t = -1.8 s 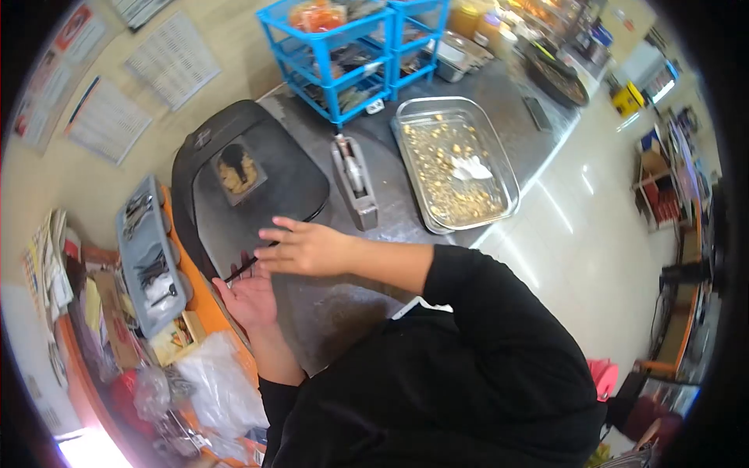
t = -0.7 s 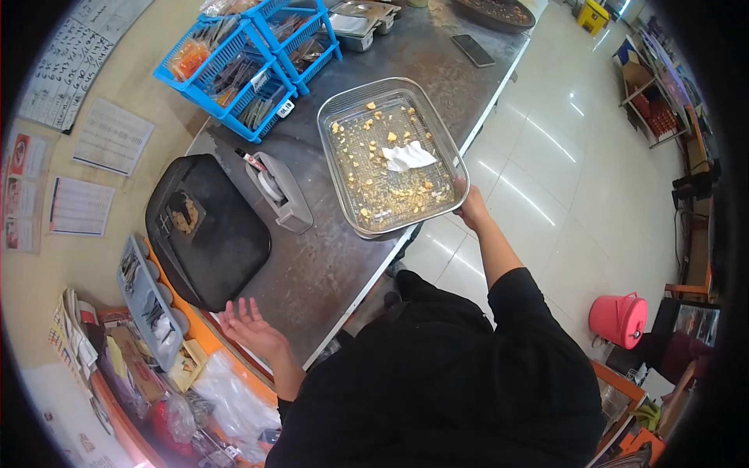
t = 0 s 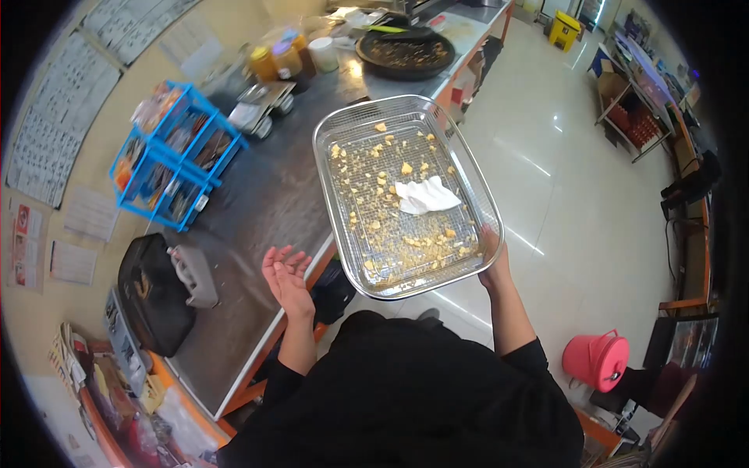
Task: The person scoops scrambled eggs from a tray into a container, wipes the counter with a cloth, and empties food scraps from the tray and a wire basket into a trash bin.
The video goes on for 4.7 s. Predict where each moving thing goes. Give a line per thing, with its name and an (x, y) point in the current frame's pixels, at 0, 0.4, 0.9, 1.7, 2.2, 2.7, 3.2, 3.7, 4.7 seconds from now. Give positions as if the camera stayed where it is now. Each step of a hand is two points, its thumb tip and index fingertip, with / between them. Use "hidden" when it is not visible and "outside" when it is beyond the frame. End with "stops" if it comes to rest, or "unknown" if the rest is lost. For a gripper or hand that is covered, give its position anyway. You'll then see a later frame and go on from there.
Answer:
wire mesh basket: (407, 194) (527, 138) (598, 114) (579, 52) (564, 35) (565, 37) (573, 40) (565, 29) (552, 12)
steel tray: (403, 205) (524, 136) (594, 108) (574, 46) (560, 31) (561, 33) (570, 34) (562, 24) (552, 8)
white paper napkin: (426, 195) (546, 130) (605, 108) (581, 46) (566, 31) (567, 32) (577, 32) (567, 21) outside
left hand: (277, 264)/(274, 248) (445, 121)/(444, 119) (530, 33)/(523, 27) outside outside outside outside outside outside
right hand: (486, 224)/(472, 225) (577, 164)/(565, 163) (619, 133)/(615, 134) (595, 58)/(591, 61) (580, 42)/(577, 45) (580, 42)/(578, 46) (589, 41)/(588, 45) (578, 28)/(577, 31) (561, 9)/(559, 9)

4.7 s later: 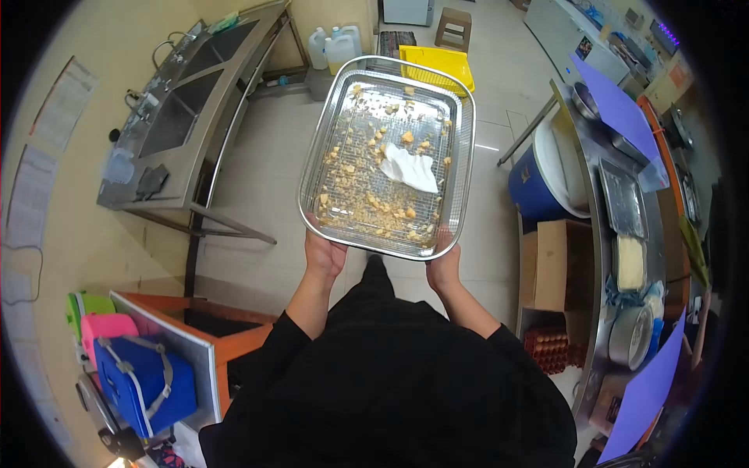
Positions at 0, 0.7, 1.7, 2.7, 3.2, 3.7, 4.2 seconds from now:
wire mesh basket: (389, 158) (439, 60) (457, 18) (501, 63) (483, 62) (461, 58) (451, 63)
steel tray: (386, 166) (437, 64) (393, 46) (445, 75) (454, 78) (446, 75) (451, 85)
white paper napkin: (408, 167) (450, 68) (458, 24) (498, 68) (479, 67) (460, 61) hidden
left hand: (310, 212)/(331, 198) (381, 60)/(394, 65) (349, 46)/(361, 50) (411, 64)/(420, 71) (423, 66)/(430, 73) (422, 65)/(427, 71) (438, 77)/(436, 81)
right hand: (441, 227)/(429, 225) (477, 37)/(480, 41) (502, 16)/(501, 20) (539, 65)/(539, 68) (520, 65)/(520, 67) (489, 59)/(485, 53) (474, 66)/(468, 60)

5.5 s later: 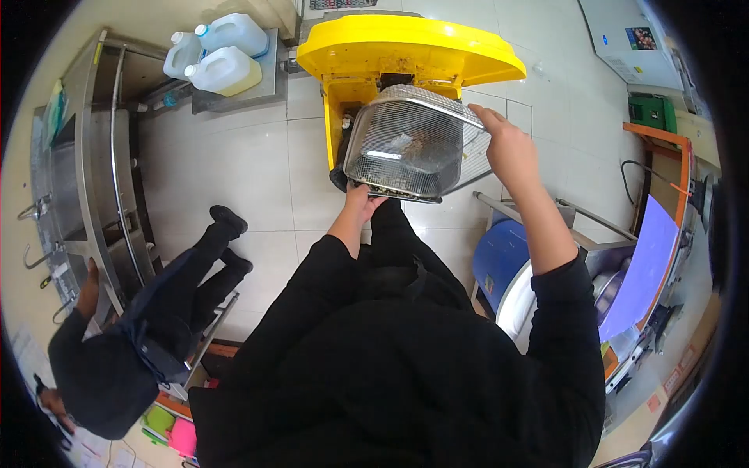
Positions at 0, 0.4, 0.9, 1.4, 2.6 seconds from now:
wire mesh basket: (415, 143) (393, 155) (408, 145) (415, 158) (293, 212)
steel tray: (396, 191) (404, 190) (400, 189) (402, 193) (224, 329)
left hand: (370, 187)/(362, 173) (379, 194)/(382, 184) (369, 191)/(367, 178) (371, 197)/(370, 181) (226, 362)/(207, 332)
right hand: (496, 138)/(475, 108) (442, 164)/(430, 143) (463, 150)/(452, 121) (473, 162)/(456, 136) (458, 290)/(458, 223)

